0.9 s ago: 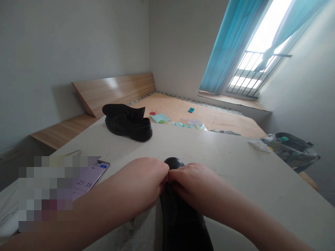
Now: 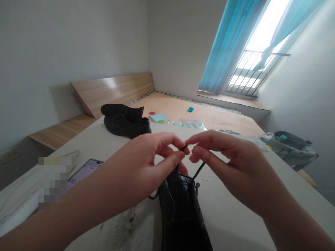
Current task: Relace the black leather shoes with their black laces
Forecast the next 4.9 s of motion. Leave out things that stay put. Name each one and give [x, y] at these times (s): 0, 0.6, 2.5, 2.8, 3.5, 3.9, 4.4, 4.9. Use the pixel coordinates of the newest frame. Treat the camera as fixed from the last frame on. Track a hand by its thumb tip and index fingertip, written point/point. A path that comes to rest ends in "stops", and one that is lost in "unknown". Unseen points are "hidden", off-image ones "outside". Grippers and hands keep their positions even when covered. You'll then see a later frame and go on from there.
black shoelace: [188, 172] [184, 166] [213, 197] [226, 199] [233, 182] [211, 140] [210, 134] [191, 156]
right hand: [191, 149]/[187, 149] [189, 135]/[192, 134] [240, 164]/[255, 222] [235, 145]/[251, 200] unknown

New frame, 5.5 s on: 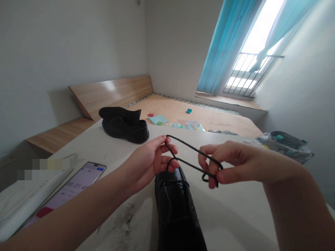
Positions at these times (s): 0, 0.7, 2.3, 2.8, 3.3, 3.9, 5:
black shoelace: [189, 162] [190, 168] [174, 181] [175, 182] [175, 182] [176, 181] [185, 182]
left hand: [166, 138]/[169, 144] [182, 151]/[168, 171] [98, 78]/[87, 102] [133, 157]/[131, 164] [150, 188]/[135, 203] [171, 183]/[167, 193] [181, 180]/[173, 187]
right hand: [214, 182]/[215, 189] [175, 169]/[176, 174] [236, 122]/[235, 136] [214, 155]/[215, 161] [199, 182]/[204, 185] [182, 186]/[183, 185] [180, 185]/[182, 186]

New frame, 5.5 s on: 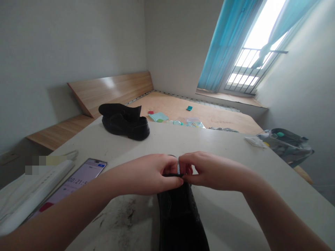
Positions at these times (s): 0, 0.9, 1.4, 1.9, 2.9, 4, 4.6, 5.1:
black shoelace: [177, 175] [181, 172] [181, 166] [178, 174] [180, 178] stops
left hand: [181, 182]/[170, 181] [175, 138]/[178, 145] [186, 146]/[175, 170] [128, 90]/[127, 106] [156, 175]/[164, 190] [161, 182]/[160, 189] [159, 181]/[159, 187] [161, 187]/[163, 188]
right hand: [187, 179]/[188, 179] [212, 118]/[205, 125] [183, 153]/[181, 161] [270, 108]/[266, 119] [203, 187]/[207, 198] [202, 189]/[195, 197] [196, 187]/[200, 198] [200, 190]/[197, 200]

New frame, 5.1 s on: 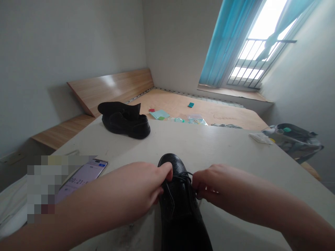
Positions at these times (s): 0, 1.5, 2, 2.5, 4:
black shoelace: [181, 177] [181, 177] [192, 192] [220, 194] [213, 185]
black leather shoe: [182, 205] [185, 209] [187, 214] [188, 211] [183, 229]
left hand: [162, 189]/[164, 190] [161, 190]/[165, 197] [184, 194]/[166, 205] [169, 205]/[169, 213] unknown
right hand: [203, 191]/[200, 201] [198, 192]/[189, 198] [231, 180]/[231, 191] unknown

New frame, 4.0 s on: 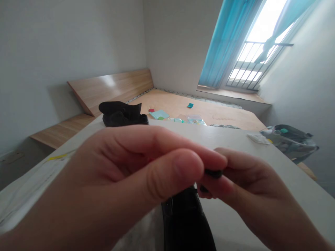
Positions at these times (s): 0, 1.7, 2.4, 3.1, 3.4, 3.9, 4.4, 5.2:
black shoelace: [212, 174] hidden [196, 172] [199, 159] [191, 165] [183, 176] [180, 177] [178, 176]
black leather shoe: [186, 211] [186, 209] [181, 204] stops
left hand: [198, 163]/[224, 166] [187, 199]/[190, 159] [188, 210]/[189, 174] [194, 156]/[187, 178] [185, 137]/[179, 164] [163, 153]/[157, 163] [152, 182]/[142, 196] [157, 188]/[141, 197]

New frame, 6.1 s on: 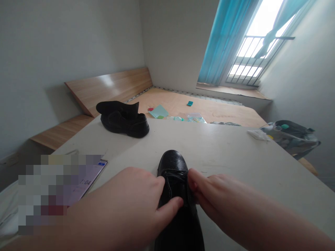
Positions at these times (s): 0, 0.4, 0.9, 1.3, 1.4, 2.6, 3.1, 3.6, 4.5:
black shoelace: [176, 174] [182, 173] [181, 174] [194, 180] [197, 176] [196, 158] [191, 190] [192, 195] [194, 158]
black leather shoe: [178, 202] [178, 204] [182, 205] [181, 211] [181, 211] [180, 208] [176, 205] [176, 205] [179, 206]
left hand: [176, 193]/[158, 211] [154, 204]/[171, 182] [163, 195]/[171, 197] [186, 172]/[187, 181] [192, 165]/[193, 170] [177, 199]/[189, 187] [179, 203]/[183, 179] unknown
right hand: [203, 194]/[191, 197] [190, 201]/[182, 191] [201, 199]/[193, 201] [193, 167]/[194, 174] [197, 159]/[199, 163] [196, 156]/[207, 199] [189, 189]/outside [231, 137]/[245, 183] [213, 124]/[215, 135]

